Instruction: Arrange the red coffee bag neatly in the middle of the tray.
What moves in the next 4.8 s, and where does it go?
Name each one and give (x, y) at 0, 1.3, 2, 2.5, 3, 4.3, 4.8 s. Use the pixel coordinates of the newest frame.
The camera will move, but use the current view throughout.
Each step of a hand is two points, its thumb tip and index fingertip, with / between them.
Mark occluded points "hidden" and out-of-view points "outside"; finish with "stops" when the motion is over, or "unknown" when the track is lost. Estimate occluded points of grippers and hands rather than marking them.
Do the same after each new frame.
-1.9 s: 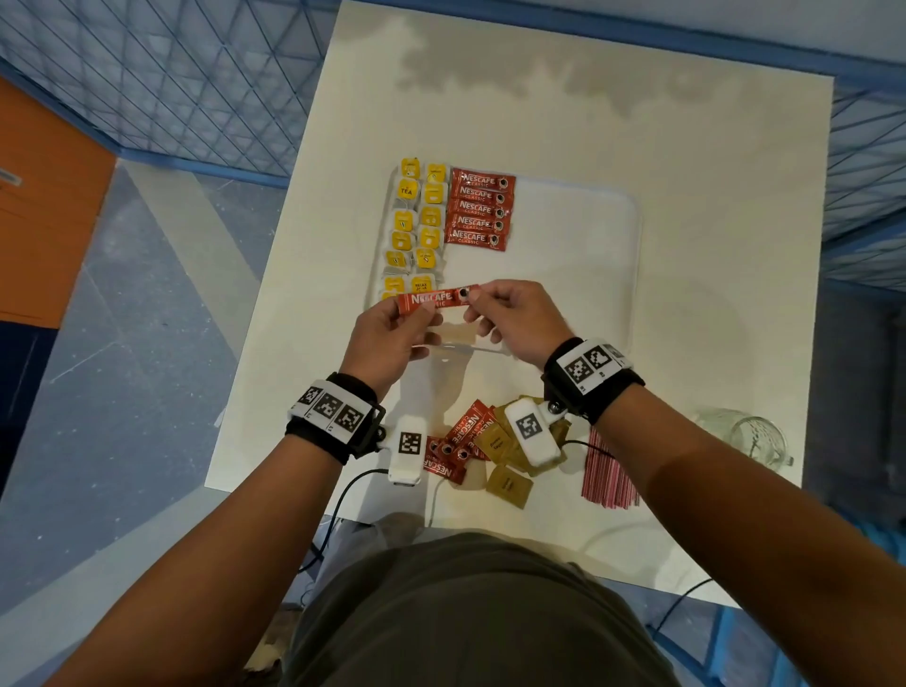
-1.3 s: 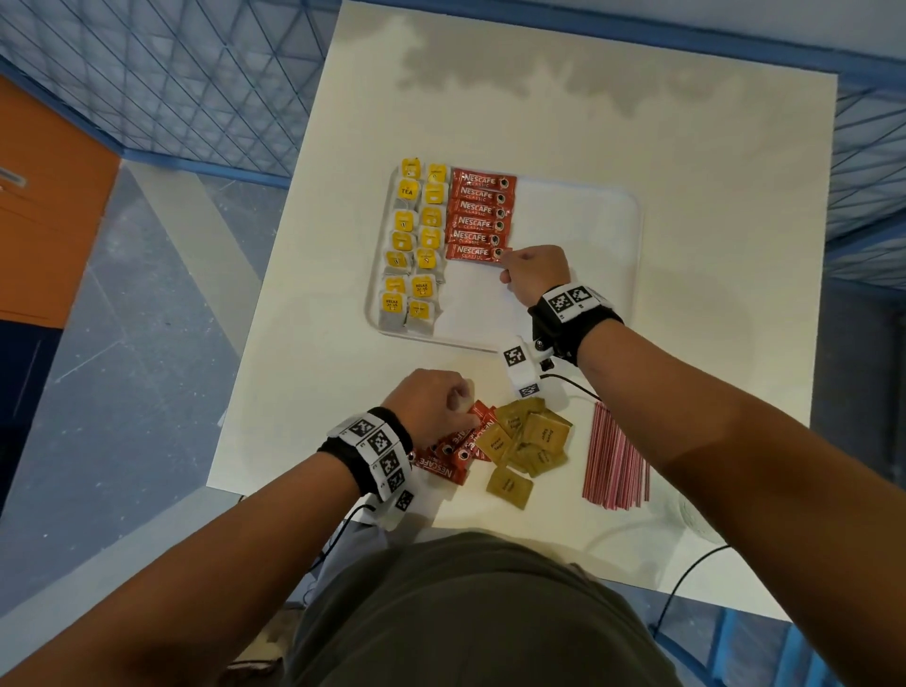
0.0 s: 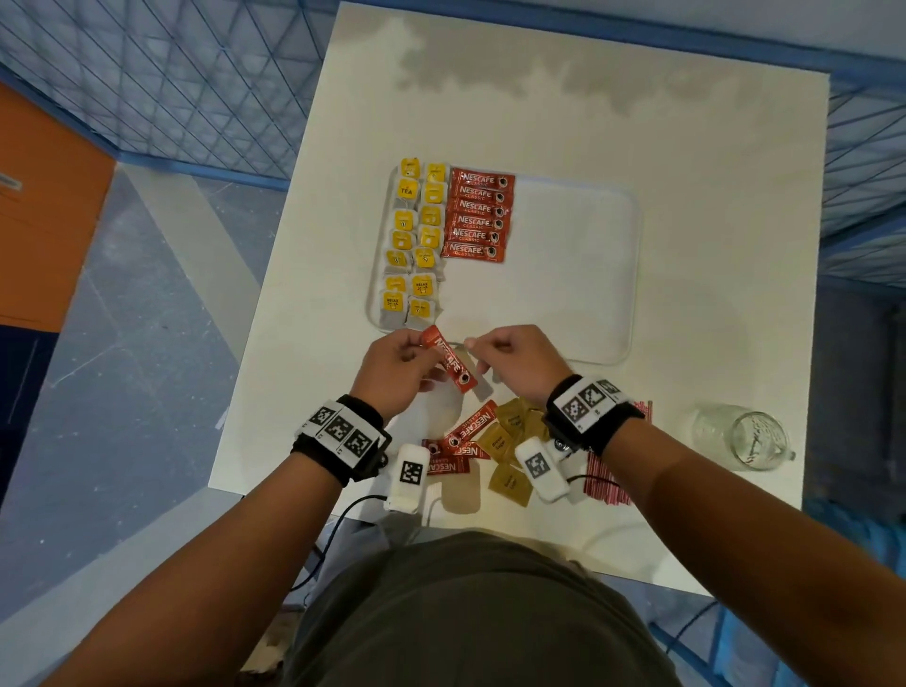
red Nescafe coffee sachet: (449, 358) (482, 273) (470, 265) stops
red Nescafe coffee sachet: (450, 448) (450, 448) (450, 448) (458, 449) (446, 410) (447, 342) (470, 293)
left hand: (439, 349)/(437, 349) (434, 364)/(439, 360) (432, 444)/(431, 427) (440, 456)/(436, 441) (411, 410)/(420, 411) (422, 328)/(428, 331) (438, 340)/(433, 344)
right hand: (470, 337)/(475, 364) (518, 277)/(511, 282) (499, 263)/(495, 277) (489, 275)/(501, 280) (469, 361)/(472, 360) (459, 355)/(455, 367) (503, 290)/(496, 290)

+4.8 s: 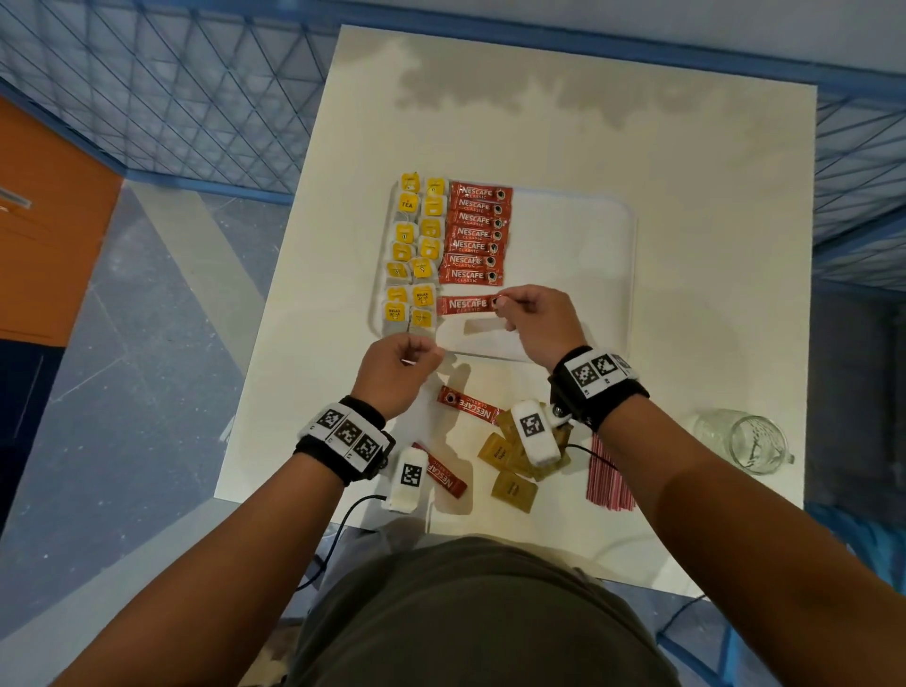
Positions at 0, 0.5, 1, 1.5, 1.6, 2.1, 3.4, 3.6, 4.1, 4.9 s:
red Nescafe coffee sachet: (470, 405) (472, 407) (462, 397) (457, 362) (457, 357) (465, 362) (471, 305) stops
red Nescafe coffee sachet: (440, 472) (440, 472) (440, 472) (440, 472) (440, 472) (440, 472) (440, 472) (440, 475) (444, 470) (450, 444)
left hand: (439, 349)/(434, 354) (448, 394)/(448, 391) (430, 386)/(437, 390) (423, 353)/(427, 357) (423, 348)/(427, 352) (435, 374)/(436, 374) (430, 444)/(432, 427) (428, 458)/(432, 438) (428, 454)/(430, 449) (423, 438)/(423, 440)
right hand: (502, 299)/(496, 300) (491, 282)/(490, 296) (491, 281)/(497, 310) (473, 314)/(478, 331) (472, 332)/(472, 347) (489, 342)/(482, 344) (490, 305)/(489, 309) (488, 302)/(492, 302) (491, 295)/(508, 286) (499, 293)/(504, 317)

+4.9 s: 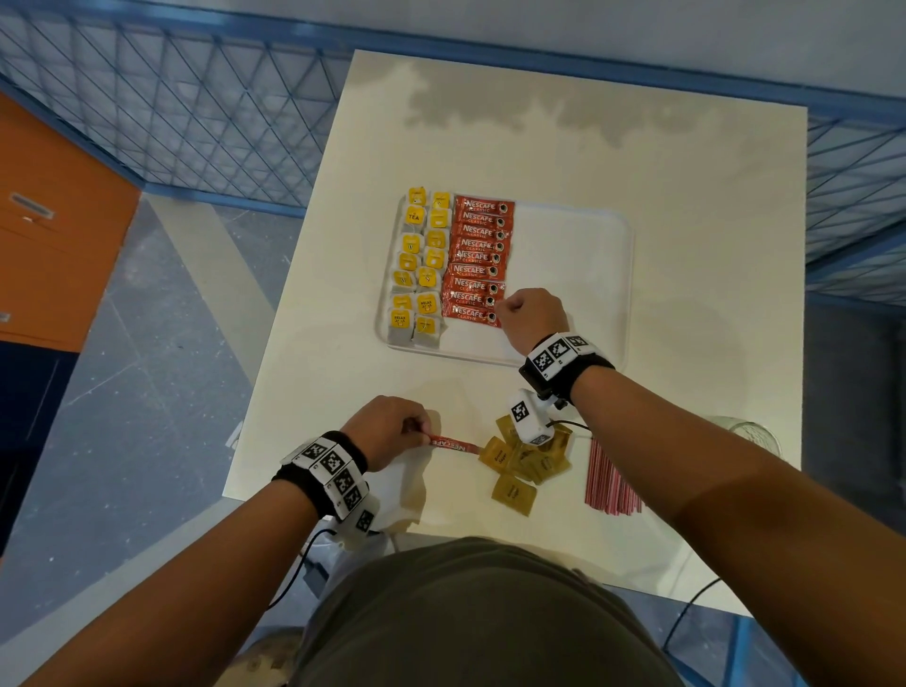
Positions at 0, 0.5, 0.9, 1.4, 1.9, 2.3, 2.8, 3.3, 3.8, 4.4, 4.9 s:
red Nescafe coffee sachet: (452, 445) (455, 408) (461, 351) (468, 334) (466, 320) (468, 310) (474, 331) stops
left hand: (425, 440)/(426, 442) (428, 413)/(427, 414) (432, 352)/(436, 354) (440, 328)/(446, 324) (459, 322)/(456, 324) (459, 321)/(452, 328) (447, 328)/(447, 325) (452, 323)/(449, 324) (462, 315)/(462, 297) (465, 323)/(460, 301) (465, 331)/(462, 305)
right hand: (501, 302)/(505, 324) (498, 300)/(504, 307) (486, 334)/(484, 344) (493, 330)/(492, 329) (479, 325)/(480, 327) (501, 320)/(496, 331) (503, 332)/(501, 351) (496, 318)/(505, 321) (494, 304)/(490, 289) (498, 302)/(499, 287) (492, 335)/(510, 300)

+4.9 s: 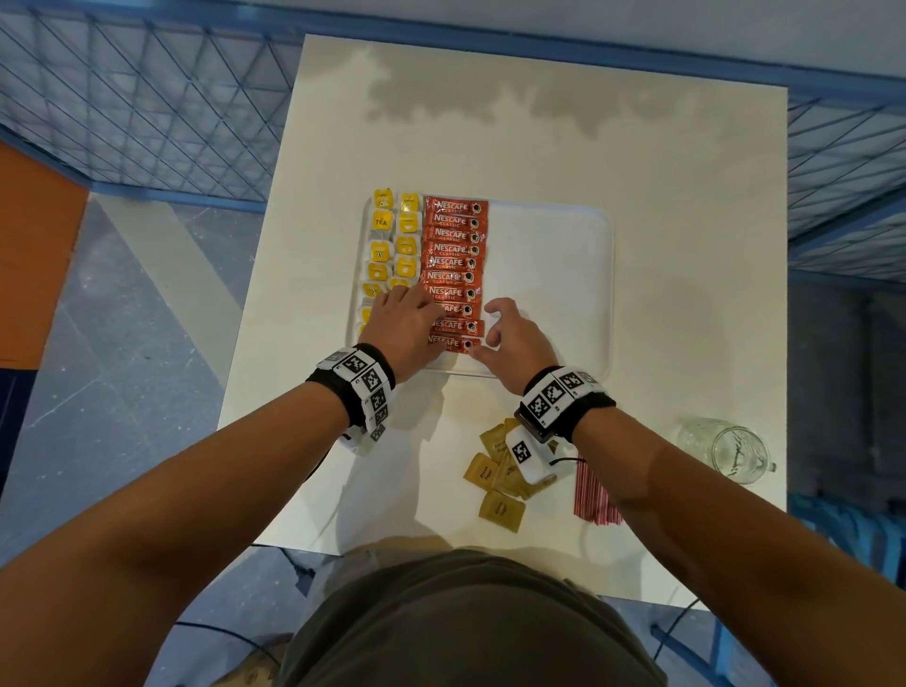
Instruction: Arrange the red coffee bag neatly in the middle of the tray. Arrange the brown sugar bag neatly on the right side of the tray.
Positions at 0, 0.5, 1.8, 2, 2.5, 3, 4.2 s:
brown sugar packet: hidden hidden (533, 454) (529, 457) (530, 469) (517, 450) (532, 386)
brown sugar packet: (481, 470) (481, 470) (485, 465) (473, 466) (446, 445) (428, 465) (497, 381)
left hand: (443, 344)/(438, 316) (442, 345)/(440, 328) (472, 466)/(464, 463) (457, 468)/(457, 463) (432, 452)/(437, 450) (421, 450)/(416, 459) (511, 395)/(510, 383)
right hand: (472, 346)/(488, 308) (486, 341)/(494, 330) (526, 460)/(539, 440) (532, 458)/(537, 449) (527, 468)/(539, 461) (518, 452)/(509, 440) (544, 366)/(539, 363)

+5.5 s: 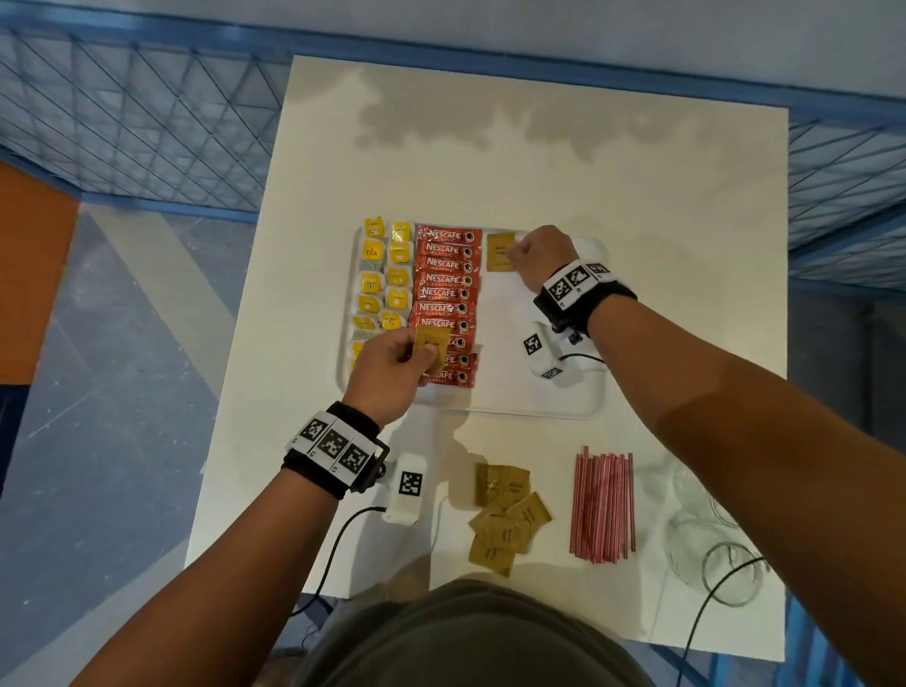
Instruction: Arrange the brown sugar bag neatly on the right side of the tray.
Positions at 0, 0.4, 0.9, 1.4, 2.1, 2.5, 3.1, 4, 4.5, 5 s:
brown sugar packet: (432, 347) (442, 321) (464, 293) (481, 296) (523, 253) stops
brown sugar packet: (529, 513) (529, 513) (529, 513) (529, 513) (529, 513) (529, 513) (529, 513) (530, 512) (530, 503) (511, 426)
brown sugar packet: (511, 483) (511, 483) (511, 483) (511, 483) (511, 483) (511, 483) (511, 483) (513, 486) (508, 469) (474, 416)
left hand: (428, 349)/(440, 350) (436, 324)/(440, 331) (457, 294)/(460, 305) (474, 292)/(476, 303) (448, 353)/(452, 352) (435, 382)/(439, 380) (464, 451)/(467, 441) (510, 491)/(510, 474) (498, 474)/(496, 476) (476, 434)/(481, 411)
right hand: (517, 249)/(526, 266) (506, 248)/(514, 269) (495, 281)/(499, 309) (499, 297)/(494, 308) (540, 256)/(539, 280) (540, 258)/(540, 280) (527, 392)/(526, 395) (536, 509)/(551, 522) (540, 498)/(542, 500) (528, 419)/(521, 409)

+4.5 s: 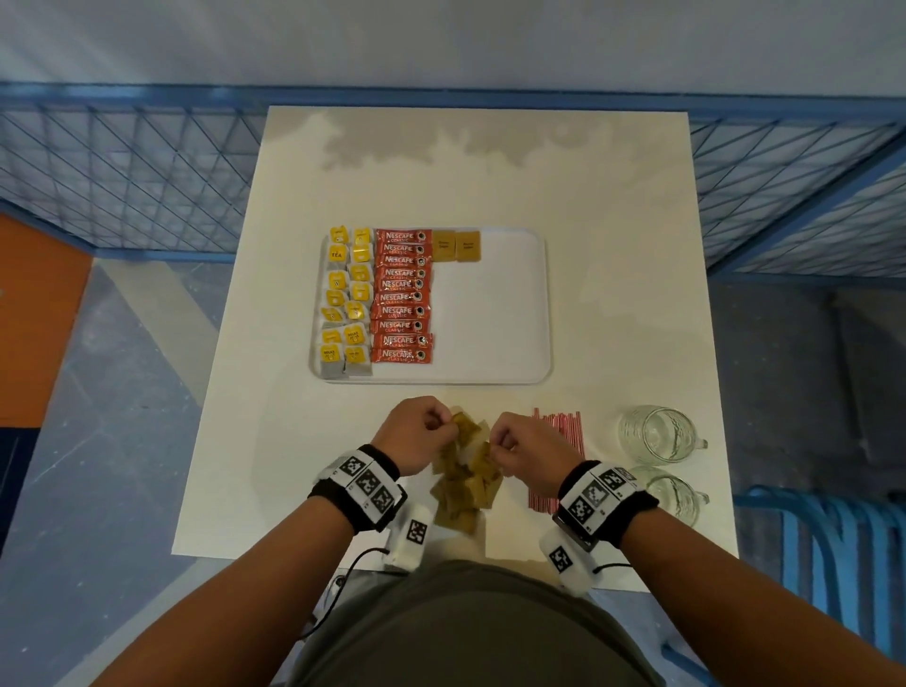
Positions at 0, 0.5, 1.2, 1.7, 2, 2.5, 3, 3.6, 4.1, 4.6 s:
brown sugar packet: (484, 456) (455, 380) (420, 322) (450, 268) (444, 274) stops
brown sugar packet: (463, 428) (425, 377) (402, 333) (408, 330) (405, 327) (407, 317) (427, 335) (439, 361) (438, 340) (467, 269)
left hand: (452, 431)/(449, 431) (425, 389)/(429, 370) (407, 333)/(413, 328) (391, 323)/(397, 325) (387, 329)/(394, 325) (390, 327)/(392, 315) (414, 347)/(417, 332) (431, 365)/(438, 363) (431, 364)/(432, 365) (440, 423)/(425, 425)
right hand: (492, 449)/(494, 451) (469, 371)/(461, 362) (425, 328)/(430, 331) (461, 267)/(456, 281) (452, 270)/(458, 281) (442, 275)/(441, 291) (429, 341)/(429, 343) (449, 346)/(444, 351) (449, 334)/(447, 341) (479, 265)/(481, 284)

